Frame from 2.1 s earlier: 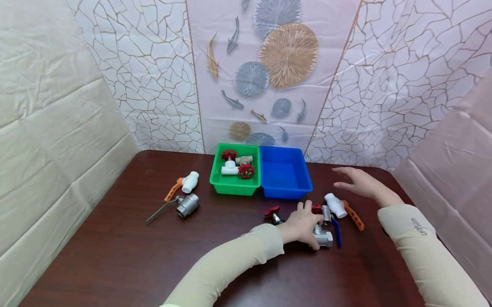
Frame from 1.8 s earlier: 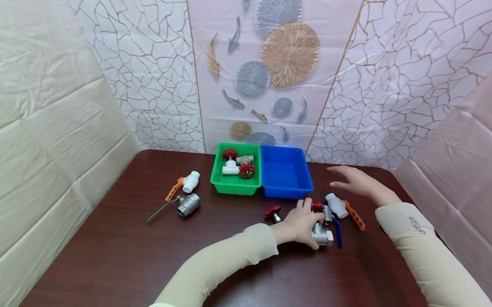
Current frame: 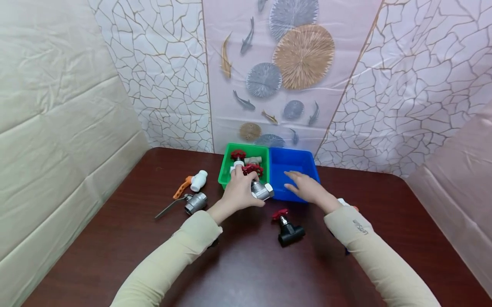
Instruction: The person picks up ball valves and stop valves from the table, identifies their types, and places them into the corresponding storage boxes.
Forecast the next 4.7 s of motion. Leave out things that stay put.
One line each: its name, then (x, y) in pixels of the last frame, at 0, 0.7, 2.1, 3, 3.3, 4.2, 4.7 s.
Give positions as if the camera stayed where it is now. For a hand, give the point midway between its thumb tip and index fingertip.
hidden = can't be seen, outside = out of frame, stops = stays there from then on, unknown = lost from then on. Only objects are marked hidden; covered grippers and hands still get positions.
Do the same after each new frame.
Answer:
silver stop valve with red handwheel: (260, 188) (247, 180) (254, 176) stops
left hand: (267, 192) (254, 184) (255, 168) (255, 177) (255, 176) (253, 171) (250, 166)
right hand: (289, 178) (272, 175) unknown

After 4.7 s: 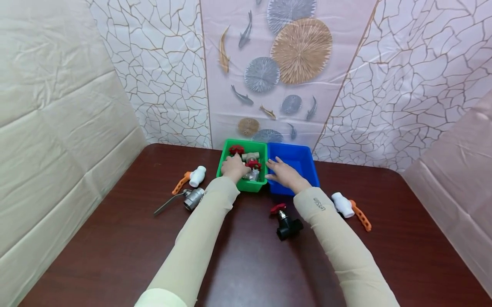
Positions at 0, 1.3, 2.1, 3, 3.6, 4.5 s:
left hand: (249, 162) (242, 157) (226, 158) (220, 158) (225, 165) (226, 167)
right hand: (270, 170) (269, 177) (276, 198) (283, 216) (281, 224) (281, 224)

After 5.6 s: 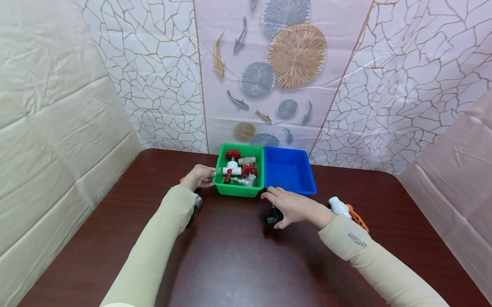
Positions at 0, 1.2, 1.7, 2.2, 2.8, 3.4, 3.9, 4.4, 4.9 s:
black stop valve with red handwheel: (274, 217) (253, 183) (245, 177) (238, 176) (234, 173) stops
right hand: (271, 212) (253, 178) (247, 172) (241, 170) (234, 171) stops

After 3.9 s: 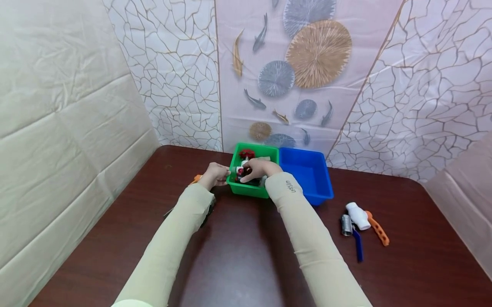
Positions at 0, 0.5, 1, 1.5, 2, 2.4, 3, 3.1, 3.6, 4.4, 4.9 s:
right hand: (246, 173) (245, 172) (246, 173) (247, 171) (251, 170) (256, 169) (263, 169) (266, 167) (279, 166) (299, 166) (309, 166)

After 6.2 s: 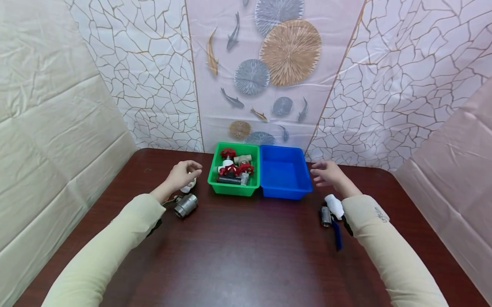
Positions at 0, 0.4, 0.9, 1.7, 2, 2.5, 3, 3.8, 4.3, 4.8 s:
steel ball valve with long grey lever: (185, 206) (185, 206) (185, 206) (187, 202) (187, 202) (188, 202) (191, 203) (200, 184) (221, 176) (244, 169)
left hand: (206, 170) (201, 176) (197, 188) (195, 203) (195, 202) (195, 200) (196, 201) (205, 183) (224, 175) (245, 169)
right hand: (316, 169) (317, 175) (317, 178) stops

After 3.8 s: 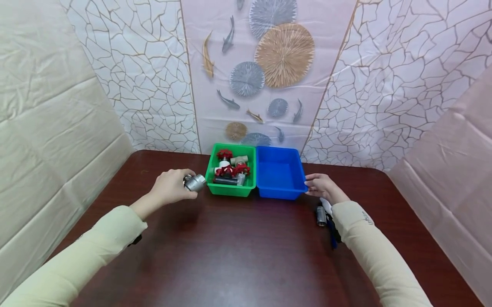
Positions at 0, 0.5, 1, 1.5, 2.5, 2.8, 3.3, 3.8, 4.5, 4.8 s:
steel ball valve with long grey lever: (194, 182) (214, 174) (234, 169) (253, 166) (282, 163) (285, 165) (291, 171) (288, 171) (290, 176) (289, 176)
left hand: (201, 183) (220, 175) (240, 170) (260, 167) (287, 165) (290, 167) (296, 173) (293, 171) (295, 176) (295, 175)

